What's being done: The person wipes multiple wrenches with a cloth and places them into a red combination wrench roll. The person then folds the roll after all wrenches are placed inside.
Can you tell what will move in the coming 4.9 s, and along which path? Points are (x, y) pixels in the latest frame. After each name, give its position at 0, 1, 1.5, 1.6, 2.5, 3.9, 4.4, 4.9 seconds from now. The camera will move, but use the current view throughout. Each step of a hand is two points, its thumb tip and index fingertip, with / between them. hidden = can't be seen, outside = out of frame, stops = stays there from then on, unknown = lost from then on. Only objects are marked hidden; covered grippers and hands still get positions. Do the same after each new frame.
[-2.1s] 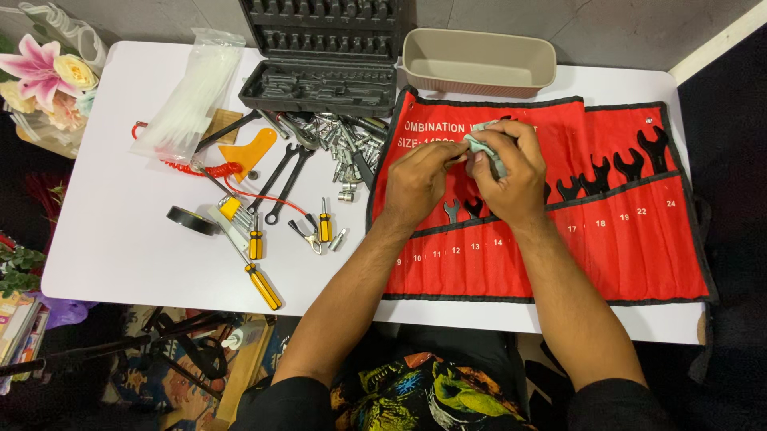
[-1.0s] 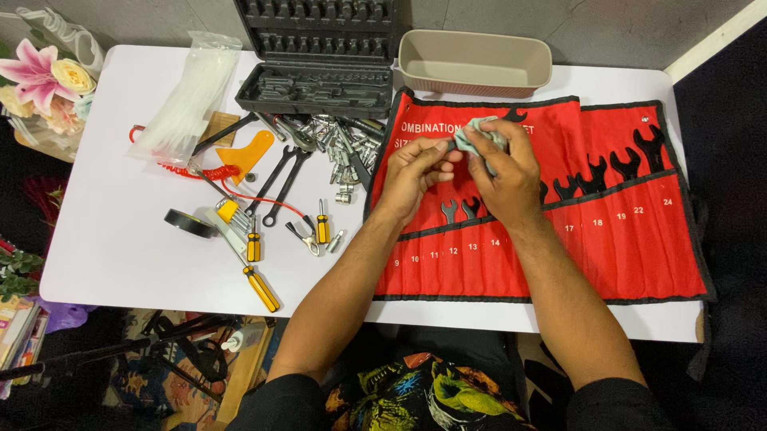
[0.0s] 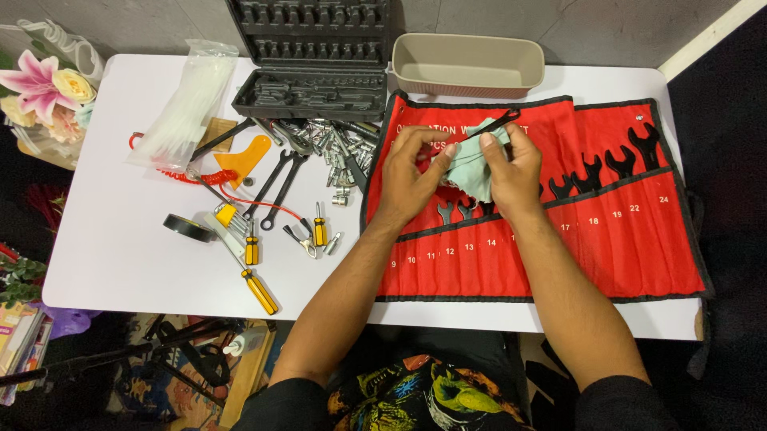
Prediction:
light green cloth: (473, 164) (487, 131) (475, 138) (500, 126) (472, 152) (514, 142) stops
black combination wrench: (477, 133) (463, 141) (468, 135) (464, 142) (477, 118) (426, 176) (423, 201) (426, 212)
left hand: (449, 146)/(446, 138) (443, 145)/(443, 171) (444, 146)/(444, 169) (444, 147)/(441, 174) (455, 157)/(464, 149) (432, 146)/(408, 165) (435, 173)/(414, 155) (441, 177)/(415, 186)
right hand: (484, 134)/(482, 133) (480, 143)/(479, 123) (470, 152)/(468, 131) (488, 138)/(489, 118) (466, 163)/(462, 148) (524, 123)/(526, 108) (520, 124)/(522, 109) (518, 124)/(520, 111)

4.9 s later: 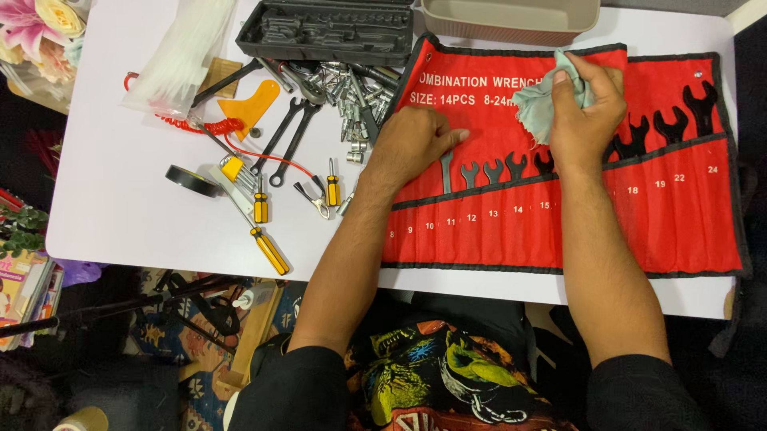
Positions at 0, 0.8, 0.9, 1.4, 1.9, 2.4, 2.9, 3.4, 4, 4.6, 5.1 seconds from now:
light green cloth: (549, 99) (534, 97) (536, 97) (532, 98) (534, 99) (534, 96) (533, 93) (492, 104) (499, 97) (513, 93) (547, 83)
black combination wrench: (295, 144) (295, 144) (295, 144) (310, 141) (325, 138) (437, 149) (470, 123) (466, 101) (478, 93) (474, 89) (478, 79)
left hand: (466, 136)/(436, 146) (426, 80)/(416, 75) (341, 54)/(329, 40) (318, 118)/(295, 86) (331, 98)/(328, 83) (432, 105)/(436, 82) (441, 108)/(443, 82) (446, 104)/(437, 95) (455, 105)/(443, 101) (445, 104)/(436, 97) (435, 93)/(426, 92)
right hand: (559, 77)/(563, 61) (524, 87)/(528, 72) (525, 87)/(528, 71) (526, 87)/(529, 70) (527, 87)/(531, 71) (531, 83)/(533, 68) (525, 90)/(531, 75) (483, 119)/(480, 99) (494, 111)/(494, 95) (503, 105)/(504, 86) (543, 76)/(545, 60)

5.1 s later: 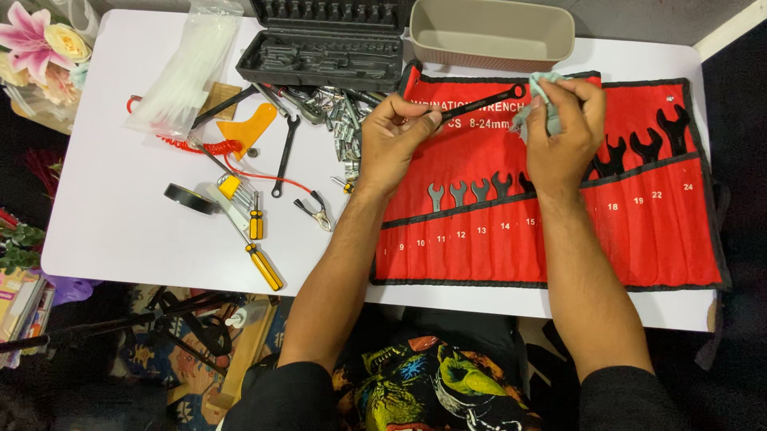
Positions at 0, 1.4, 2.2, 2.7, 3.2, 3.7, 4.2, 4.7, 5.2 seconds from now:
light green cloth: (539, 108) (514, 125) (496, 116) (489, 123) (531, 108) (501, 117) (488, 122) (505, 117) (501, 116)
black combination wrench: (476, 104) (487, 104) (478, 114) (487, 110) (487, 111) (483, 112) (479, 119) (473, 121) (471, 118)
left hand: (434, 116)/(425, 115) (455, 130)/(461, 114) (453, 122)/(461, 118) (451, 124)/(462, 118) (447, 122)/(463, 121) (457, 127)/(470, 122) (464, 132)/(470, 128) (451, 125)/(462, 127) (448, 115)/(447, 142)
right hand: (535, 101)/(537, 87) (503, 112)/(513, 103) (486, 120)/(490, 107) (484, 130)/(485, 118) (520, 105)/(527, 94) (493, 126)/(500, 108) (486, 132)/(495, 108) (500, 113)/(509, 93) (498, 119)/(503, 93)

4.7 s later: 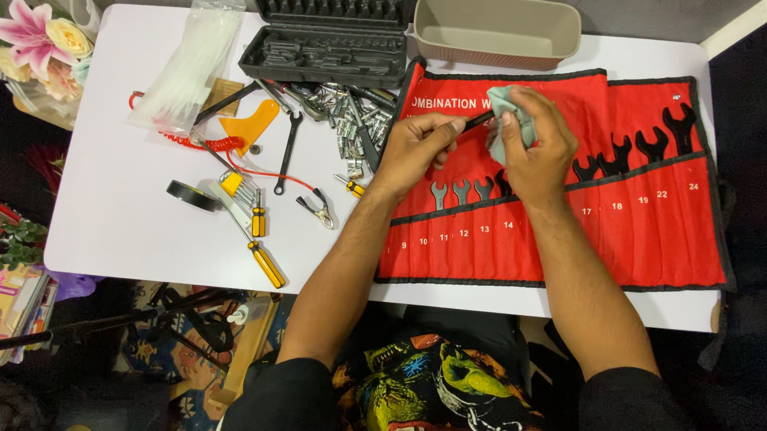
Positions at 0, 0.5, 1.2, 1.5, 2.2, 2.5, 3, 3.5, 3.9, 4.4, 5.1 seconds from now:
light green cloth: (509, 117) (506, 116) (515, 113) (476, 132) (473, 131) (505, 119) (506, 120) (478, 127) (508, 124) (505, 125) (482, 133)
left hand: (455, 125)/(466, 127) (452, 115)/(450, 142) (449, 113)/(452, 142) (448, 116)/(453, 140) (448, 114)/(452, 145) (448, 112)/(463, 126) (452, 113)/(469, 120) (450, 113)/(465, 122) (451, 112)/(470, 119) (456, 115)/(473, 123) (457, 114)/(472, 127)
right hand: (505, 113)/(514, 93) (502, 119)/(508, 93) (510, 113)/(518, 86) (477, 135)/(479, 107) (469, 139)/(469, 111) (502, 117)/(509, 88) (501, 120)/(509, 90) (481, 137)/(481, 107) (505, 126)/(512, 96) (498, 133)/(502, 104) (484, 141)/(488, 109)

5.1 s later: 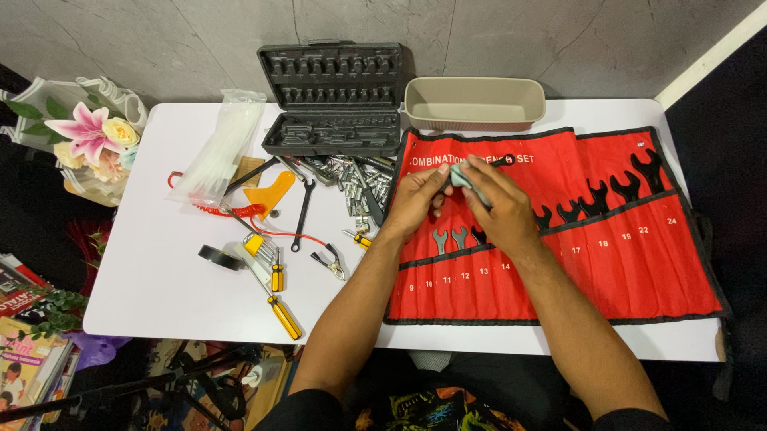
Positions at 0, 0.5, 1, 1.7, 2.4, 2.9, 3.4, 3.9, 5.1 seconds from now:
light green cloth: (465, 181) (495, 167) (490, 186) (519, 170) (478, 169) (517, 163) (511, 165) (513, 166) (495, 169)
black combination wrench: (471, 171) (467, 177) (505, 165) (481, 163) (477, 162) (454, 137) (420, 175) (418, 200) (423, 244)
left hand: (443, 166)/(458, 176) (444, 171)/(462, 176) (464, 182)/(463, 161) (455, 178)/(457, 183) (448, 171)/(452, 182) (418, 155)/(429, 159) (437, 206)/(433, 167) (430, 203)/(412, 159) (421, 224)/(419, 212)
right hand: (468, 187)/(467, 161) (494, 176)/(497, 152) (507, 171)/(500, 163) (518, 172)/(525, 148) (476, 185)/(471, 162) (525, 158)/(531, 137) (519, 161)/(522, 139) (517, 161)/(522, 139) (502, 177)/(493, 160)

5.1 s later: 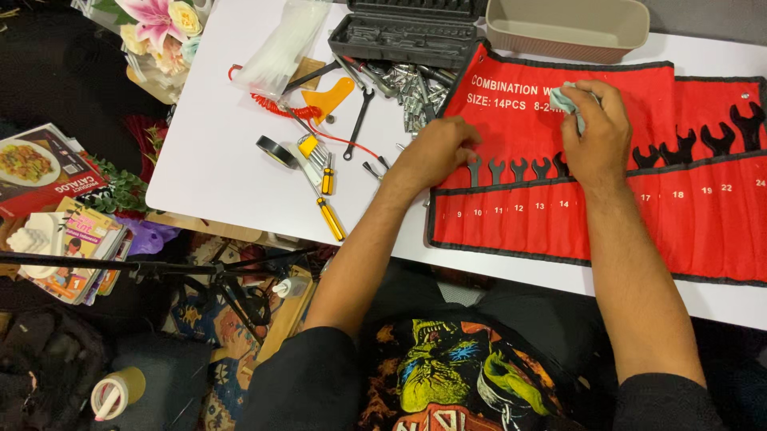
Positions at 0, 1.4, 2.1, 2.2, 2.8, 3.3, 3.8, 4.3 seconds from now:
light green cloth: (566, 104) (613, 97) (595, 89) (573, 92) (565, 95) (561, 99) (563, 97) (559, 120)
small black combination wrench: (358, 123) (546, 98) (550, 93) (546, 96) (544, 97) (543, 97) (545, 96) (597, 81)
left hand: (472, 156)/(473, 142) (521, 100)/(514, 100) (521, 100)/(515, 110) (521, 100)/(516, 108) (524, 102)/(517, 108) (526, 102)/(515, 108) (522, 98)/(511, 108) (522, 105)/(519, 103)
right hand: (572, 115)/(566, 93) (613, 96)/(632, 71) (586, 92)/(590, 73) (567, 100)/(569, 80) (560, 103)/(562, 82) (561, 106)/(563, 83) (562, 102)/(569, 78) (585, 95)/(579, 93)

